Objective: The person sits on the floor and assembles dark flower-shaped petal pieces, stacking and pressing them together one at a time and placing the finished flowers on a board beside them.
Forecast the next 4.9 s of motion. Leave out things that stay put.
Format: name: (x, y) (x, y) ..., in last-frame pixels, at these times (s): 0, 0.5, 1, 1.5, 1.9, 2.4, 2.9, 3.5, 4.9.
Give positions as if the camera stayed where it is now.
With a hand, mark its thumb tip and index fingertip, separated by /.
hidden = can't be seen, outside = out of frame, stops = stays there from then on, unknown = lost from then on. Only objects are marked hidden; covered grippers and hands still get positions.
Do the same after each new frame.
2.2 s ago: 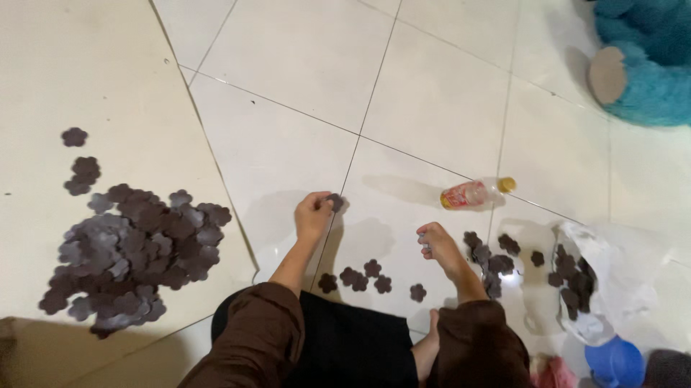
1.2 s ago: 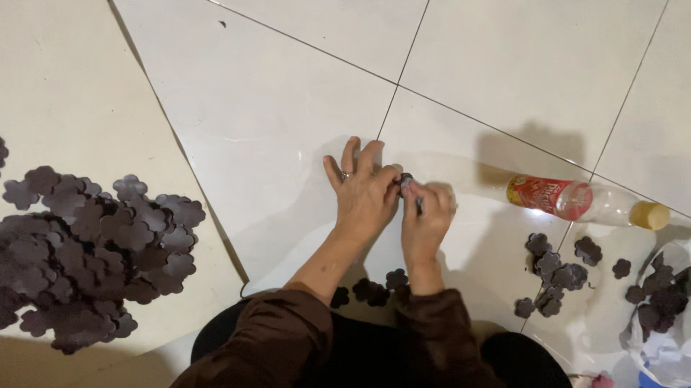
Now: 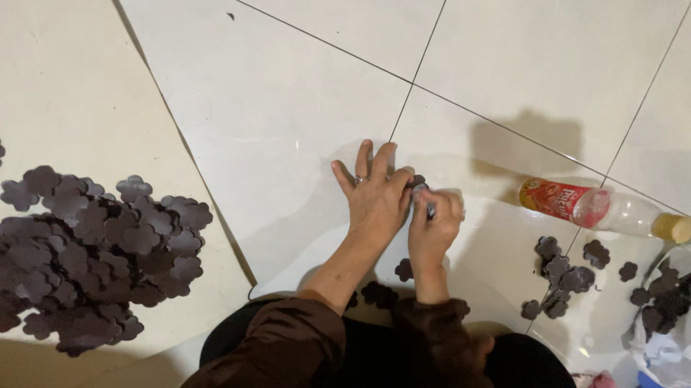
dark brown flower-shaped piece: (417, 182) (412, 186) (410, 188) (416, 185) (416, 186) (415, 185) (414, 191) (419, 192) (417, 196)
small crumpled gray cloth: (424, 197) (433, 191) (428, 194) (424, 200) (426, 199) (420, 193) (428, 191) (462, 185) outside
right hand: (418, 190)/(423, 191) (420, 178)/(424, 180) (417, 177)/(421, 181) (419, 196)/(422, 199) (420, 195)/(424, 198) (415, 189)/(418, 191) (424, 184)/(427, 192) (471, 184)/(475, 187) (397, 363)/(388, 356)

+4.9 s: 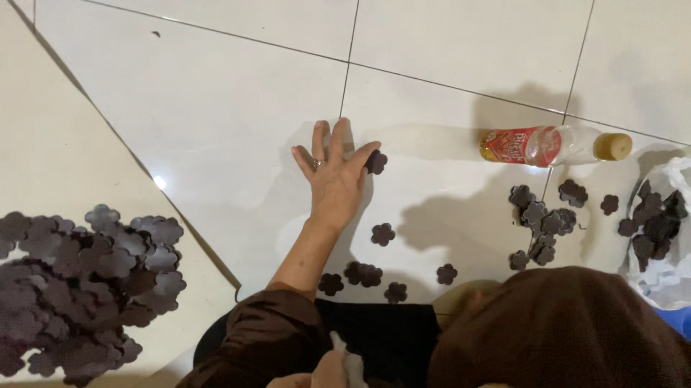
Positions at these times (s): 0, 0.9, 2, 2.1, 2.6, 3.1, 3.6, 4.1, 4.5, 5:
small crumpled gray cloth: (349, 361) (440, 174) (381, 186) (379, 192) (381, 190) (381, 179) (386, 176) (395, 175) (393, 163) (385, 165)
left hand: (359, 168)/(375, 151) (362, 166)/(355, 166) (362, 166)/(362, 170) (361, 163)/(362, 168) (355, 170)/(362, 169) (357, 168)/(357, 167) (358, 165)/(358, 166) (357, 166)/(359, 166) (356, 166)/(355, 168) (355, 169)/(352, 166)
right hand: (368, 316)/(358, 311) (437, 172)/(441, 164) (369, 182)/(373, 183) (372, 191)/(374, 190) (372, 191)/(375, 188) (372, 171)/(375, 175) (378, 166)/(382, 172) (383, 165)/(387, 168) (379, 154)/(384, 156) (369, 159)/(373, 160)

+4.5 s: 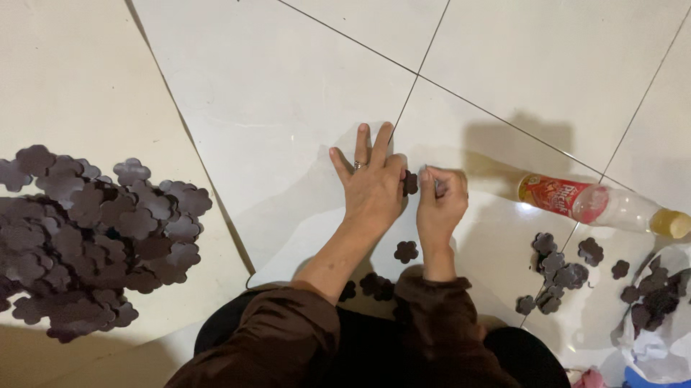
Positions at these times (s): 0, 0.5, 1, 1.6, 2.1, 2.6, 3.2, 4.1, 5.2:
small crumpled gray cloth: (434, 183) (427, 184) (424, 177) (428, 198) (478, 224) (453, 210) (416, 192) (416, 214) (426, 188)
right hand: (422, 171)/(427, 174) (412, 173)/(416, 175) (408, 170)/(415, 175) (420, 191)/(425, 197) (477, 217)/(481, 227) (450, 205)/(454, 210) (409, 184)/(412, 189) (407, 201)/(411, 206) (414, 177)/(418, 181)

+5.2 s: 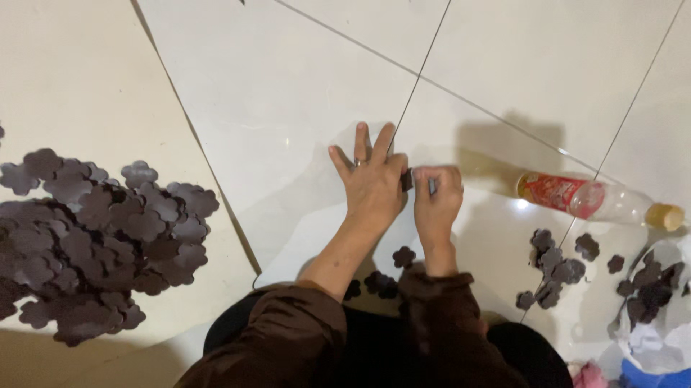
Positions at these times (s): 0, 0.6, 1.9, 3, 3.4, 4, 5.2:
small crumpled gray cloth: (430, 184) (433, 187) (425, 191) (417, 193) (417, 192) (416, 199) (417, 192)
left hand: (397, 179)/(398, 180) (398, 180)/(399, 181) (386, 180)/(387, 131) stops
right hand: (418, 174)/(421, 178) (419, 174)/(425, 180) (411, 188)/(415, 174) (411, 185)/(417, 187) (411, 185)/(415, 187) (412, 188)/(417, 194) (416, 184)/(419, 188)

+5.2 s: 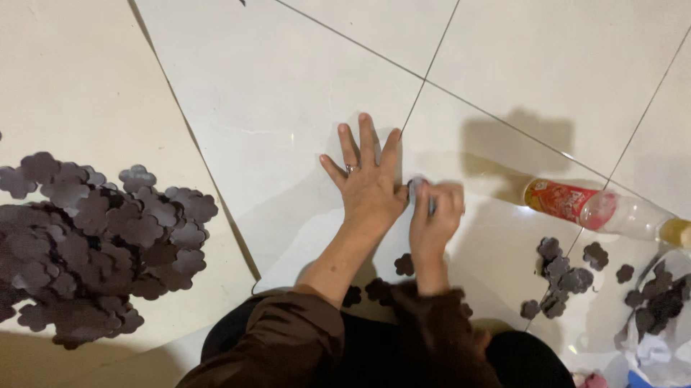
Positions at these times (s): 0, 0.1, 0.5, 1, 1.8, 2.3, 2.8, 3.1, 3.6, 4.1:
small crumpled gray cloth: (421, 194) (420, 206) (423, 204) (467, 209) (457, 213) (454, 213) (466, 192) (463, 191) (416, 186) (417, 200)
right hand: (420, 186)/(422, 191) (415, 198)/(418, 205) (420, 198)/(424, 201) (482, 208)/(488, 201) (467, 217)/(458, 210) (461, 215)/(468, 207) (466, 193)/(469, 189) (457, 205)/(459, 195) (411, 193)/(418, 191) (413, 196)/(419, 201)

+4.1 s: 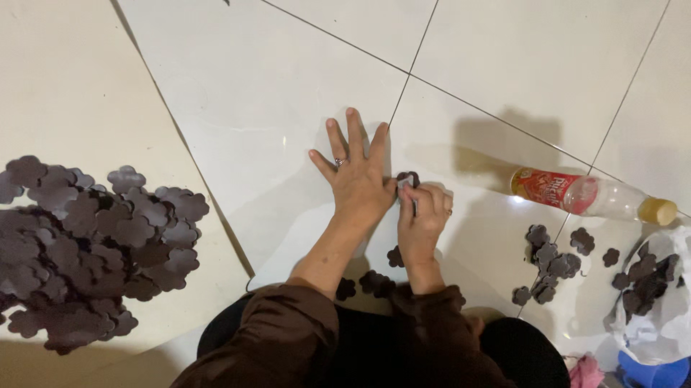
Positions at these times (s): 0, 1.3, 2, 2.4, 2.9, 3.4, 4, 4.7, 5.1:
dark brown flower-shaped piece: (407, 180) (409, 190) (406, 184) (405, 186) (407, 189) (415, 191) (212, 199) hidden hidden
small crumpled gray cloth: (407, 186) (453, 218) (417, 182) (425, 202) (427, 243) (447, 235) (470, 225) stops
plastic bottle with red label and yellow cap: (591, 195) (591, 195) (591, 195) (591, 195) (591, 195) (591, 195) (591, 195) (596, 194) (561, 197)
left hand: (391, 182)/(383, 126) (400, 184)/(404, 185) (395, 185)/(398, 180) (397, 183)/(401, 174) (396, 186)/(403, 179) (405, 190)/(414, 184) (391, 175)/(402, 139) (386, 195)/(405, 150) (383, 194)/(406, 151)
right hand: (403, 183)/(409, 187) (449, 213)/(455, 218) (414, 181)/(419, 181) (413, 187)/(418, 191) (417, 237)/(421, 235) (434, 197)/(441, 177) (264, 181)/(254, 161) (554, 196)/(630, 191) (539, 195)/(550, 182)

